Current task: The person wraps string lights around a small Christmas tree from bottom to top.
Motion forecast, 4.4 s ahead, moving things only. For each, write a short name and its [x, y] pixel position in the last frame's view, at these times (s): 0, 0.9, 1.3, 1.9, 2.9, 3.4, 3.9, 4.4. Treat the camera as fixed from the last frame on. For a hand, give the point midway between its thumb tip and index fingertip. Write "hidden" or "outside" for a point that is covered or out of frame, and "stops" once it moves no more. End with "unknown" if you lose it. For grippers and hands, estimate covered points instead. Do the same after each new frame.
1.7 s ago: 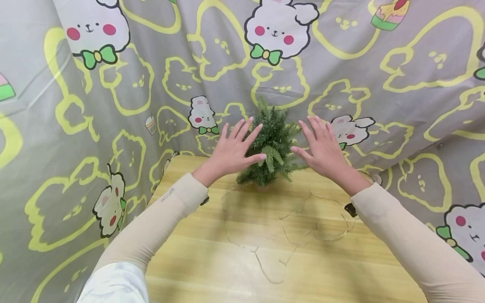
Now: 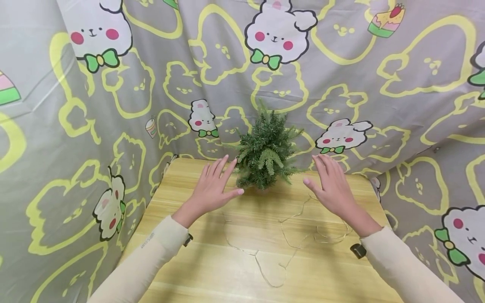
thin wire string lights: [292, 245] [292, 245] [292, 245] [292, 245] [295, 248] [299, 246] [305, 212] [290, 230]
left hand: [239, 175] [233, 201] [232, 216] [230, 232] [242, 247] [243, 244] [238, 233] [226, 210]
right hand: [311, 168] [305, 198] [291, 214] [258, 236] [241, 251] [258, 239] [275, 224] [279, 216]

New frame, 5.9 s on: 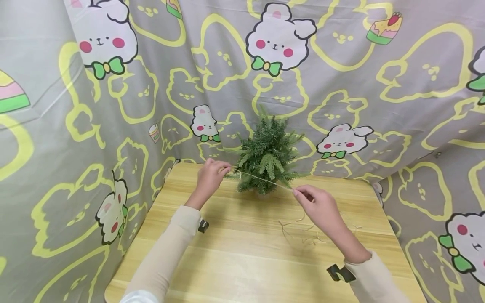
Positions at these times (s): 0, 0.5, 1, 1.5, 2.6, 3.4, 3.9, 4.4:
thin wire string lights: [292, 202] [304, 210] [309, 208] [309, 207] [309, 207] [316, 201] [316, 201] [321, 199]
left hand: [231, 168] [240, 179] [247, 181] [251, 181] [296, 188] [301, 193] stops
right hand: [294, 193] [314, 193] [324, 193] [326, 192] [316, 191] [337, 201] [374, 192] [395, 188]

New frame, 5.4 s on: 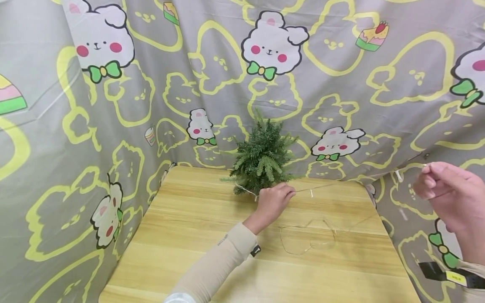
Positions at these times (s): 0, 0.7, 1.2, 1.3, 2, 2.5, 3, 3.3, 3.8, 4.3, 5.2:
thin wire string lights: [333, 186] [333, 187] [327, 184] [328, 184] [336, 177] [344, 178] [343, 150] [337, 146] [331, 144] [323, 146] [288, 145]
left hand: [297, 194] [300, 193] [322, 170] [328, 162] [340, 137] [325, 122] [312, 113] [305, 112] [294, 108] [284, 106] [264, 106]
right hand: [433, 173] [424, 154] [395, 145] [387, 144] [348, 139] [345, 142] [345, 154] [344, 157] [340, 158] [334, 162] [294, 154]

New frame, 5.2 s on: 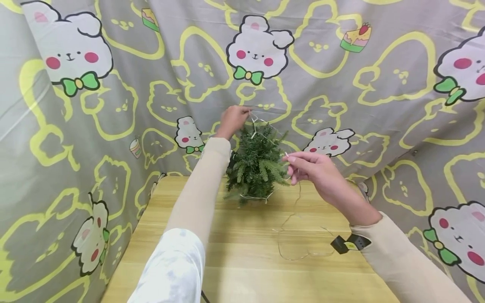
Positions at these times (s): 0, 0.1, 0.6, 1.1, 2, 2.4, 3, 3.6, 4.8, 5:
thin wire string lights: [279, 150] [274, 149] [247, 160] [232, 164] [235, 164] [236, 169] [240, 172] [254, 180] [279, 185] [284, 183]
left hand: [252, 110] [250, 109] [240, 111] [235, 113] [228, 137] [237, 163] [221, 165] [222, 173] stops
right hand: [286, 160] [281, 161] [248, 170] [230, 174] [234, 173] [238, 170] [252, 182] [288, 196] [382, 210] [392, 201]

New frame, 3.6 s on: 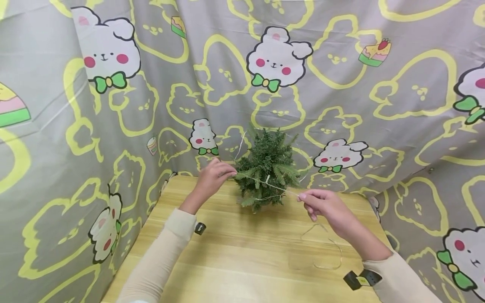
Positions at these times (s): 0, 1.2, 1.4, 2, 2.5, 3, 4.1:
thin wire string lights: [267, 183] [291, 190] [296, 189] [288, 200] [293, 197] [307, 189] [316, 175]
left hand: [236, 175] [235, 176] [236, 176] [247, 167] [299, 170] [315, 171] [311, 177]
right hand: [300, 201] [395, 222] [405, 214] [380, 188] [341, 175] [332, 174] [330, 179]

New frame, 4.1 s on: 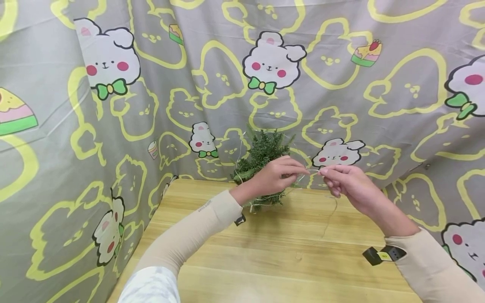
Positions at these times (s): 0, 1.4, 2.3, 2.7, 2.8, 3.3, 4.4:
thin wire string lights: [311, 173] [306, 155] [297, 155] [289, 158] [288, 158] [283, 165] [275, 176]
left hand: [306, 175] [302, 148] [315, 118] [301, 118] [297, 117] [276, 120] [273, 155]
right hand: [324, 176] [329, 177] [330, 176] [318, 184] [317, 183] [310, 181] [295, 180]

